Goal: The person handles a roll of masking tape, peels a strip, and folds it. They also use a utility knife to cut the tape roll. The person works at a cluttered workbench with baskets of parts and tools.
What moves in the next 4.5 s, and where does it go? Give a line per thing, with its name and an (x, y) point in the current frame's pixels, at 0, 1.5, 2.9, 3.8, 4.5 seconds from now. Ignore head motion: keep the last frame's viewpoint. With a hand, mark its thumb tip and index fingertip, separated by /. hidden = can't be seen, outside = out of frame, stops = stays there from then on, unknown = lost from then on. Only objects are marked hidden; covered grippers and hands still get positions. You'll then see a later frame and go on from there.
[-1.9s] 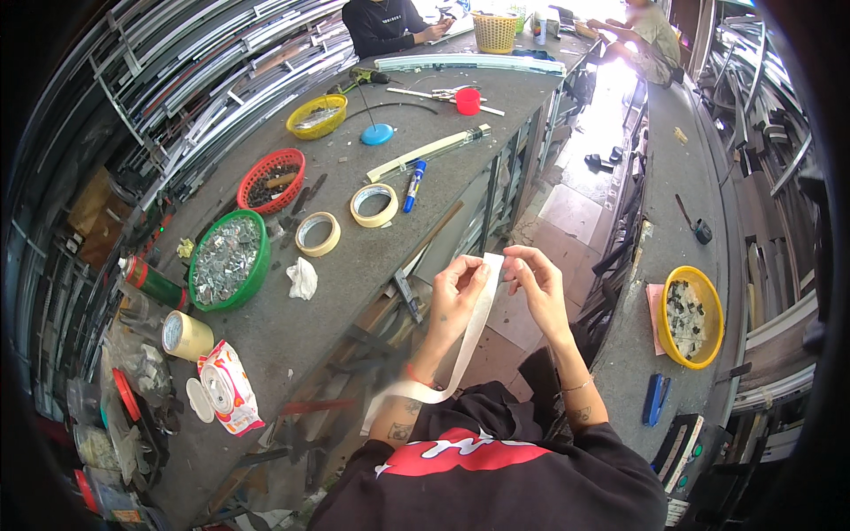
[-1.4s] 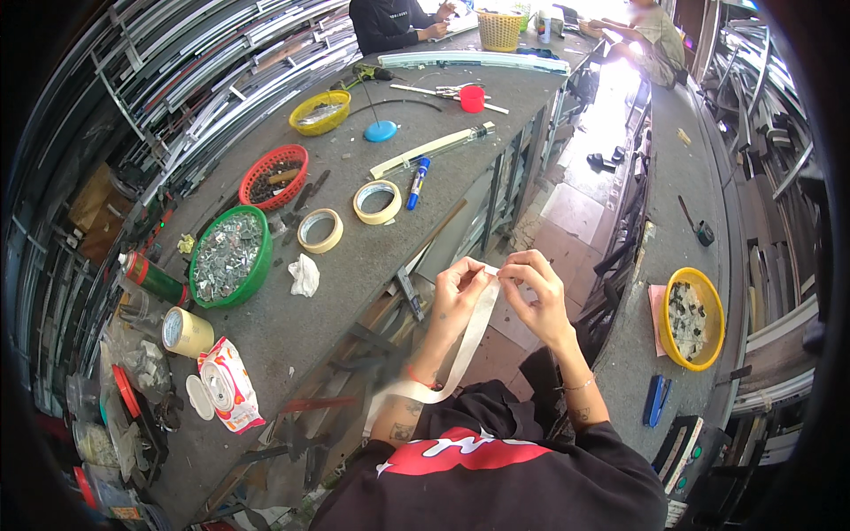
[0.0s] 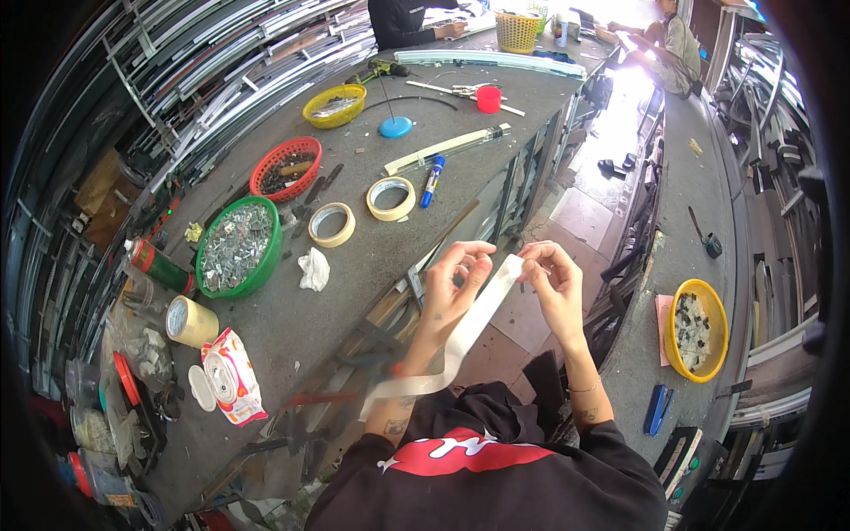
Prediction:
strip of masking tape: (456, 348) (484, 342) (471, 309) (456, 343) (470, 347)
left hand: (489, 264)/(489, 253) (484, 236)/(491, 228) (483, 203)/(481, 213) (450, 235)/(453, 249) (498, 256)/(493, 268)
right hand: (527, 262)/(524, 263) (529, 269)/(529, 274) (514, 231)/(512, 232) (464, 263)/(472, 268) (524, 257)/(512, 262)

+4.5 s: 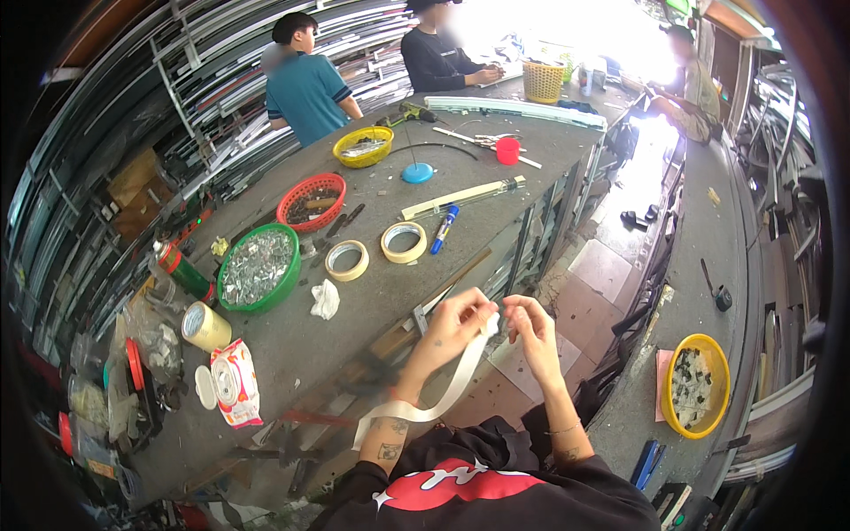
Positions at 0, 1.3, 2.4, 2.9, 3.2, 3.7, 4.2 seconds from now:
strip of masking tape: (456, 386) (571, 252) (511, 180) (500, 137) (483, 153) stops
left hand: (491, 304)/(486, 316) (538, 281)/(543, 280) (507, 161)/(502, 162) (503, 101)/(502, 107) (483, 111)/(483, 117) (478, 125)/(481, 129) (472, 124)/(477, 127)
right hand: (518, 308)/(507, 312) (609, 208)/(608, 213) (516, 154)/(508, 152) (506, 101)/(503, 103) (490, 111)/(488, 113) (481, 120)/(481, 122) (483, 119)/(482, 117)

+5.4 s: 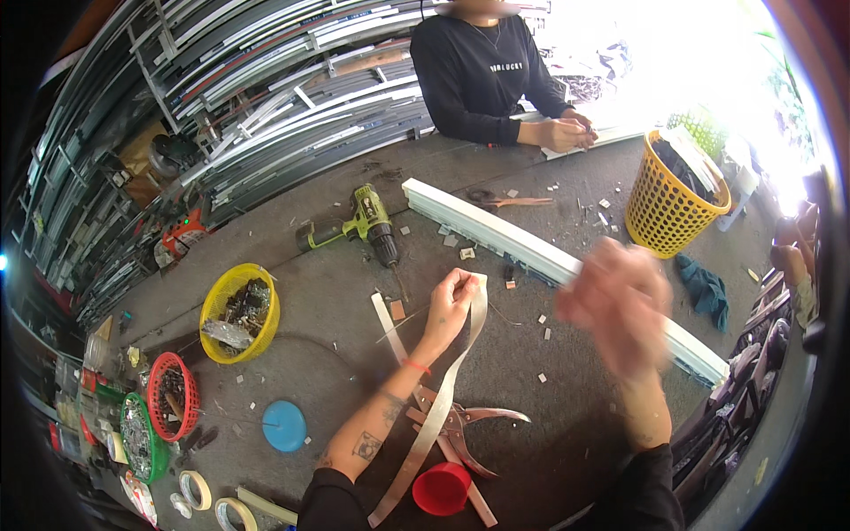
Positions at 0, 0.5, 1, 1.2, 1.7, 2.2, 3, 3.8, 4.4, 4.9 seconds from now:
strip of masking tape: (445, 392) (440, 396) (446, 389) (452, 403) (442, 387) (467, 388) (462, 418) (449, 405) (423, 389) (492, 427)
left hand: (476, 279)/(477, 286) (478, 279)/(479, 288) (487, 269)/(489, 276) (499, 271)/(502, 277) (477, 279)/(479, 279) (479, 285)/(480, 267) (463, 291)/(485, 299) (429, 283)/(448, 283) (425, 286)/(420, 296) (351, 263)/(415, 261)

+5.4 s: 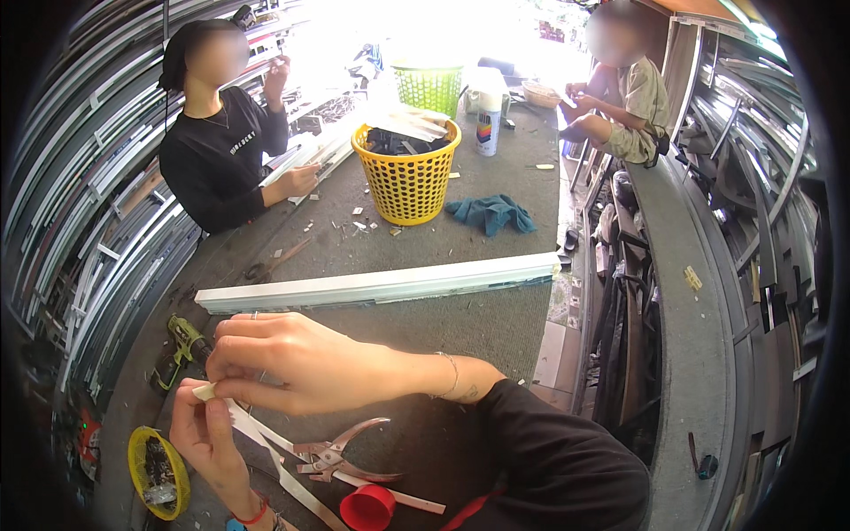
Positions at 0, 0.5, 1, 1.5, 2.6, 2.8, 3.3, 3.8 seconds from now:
strip of masking tape: (272, 454) (263, 458) (285, 452) (281, 458) (283, 431) (295, 428) (301, 415) (304, 427)
left hand: (213, 398)/(220, 398) (227, 379)/(226, 362) (222, 383)/(225, 353) (217, 384)/(214, 351) (213, 377)/(205, 351) (211, 380)/(188, 350) (193, 395)/(210, 367) (209, 405)/(217, 403)
right hand: (229, 395)/(228, 378) (238, 363)/(227, 351) (248, 366)/(226, 360) (256, 376)/(220, 366) (228, 373)/(230, 358) (226, 372)/(228, 359) (240, 352)/(241, 336) (224, 400)/(219, 377)

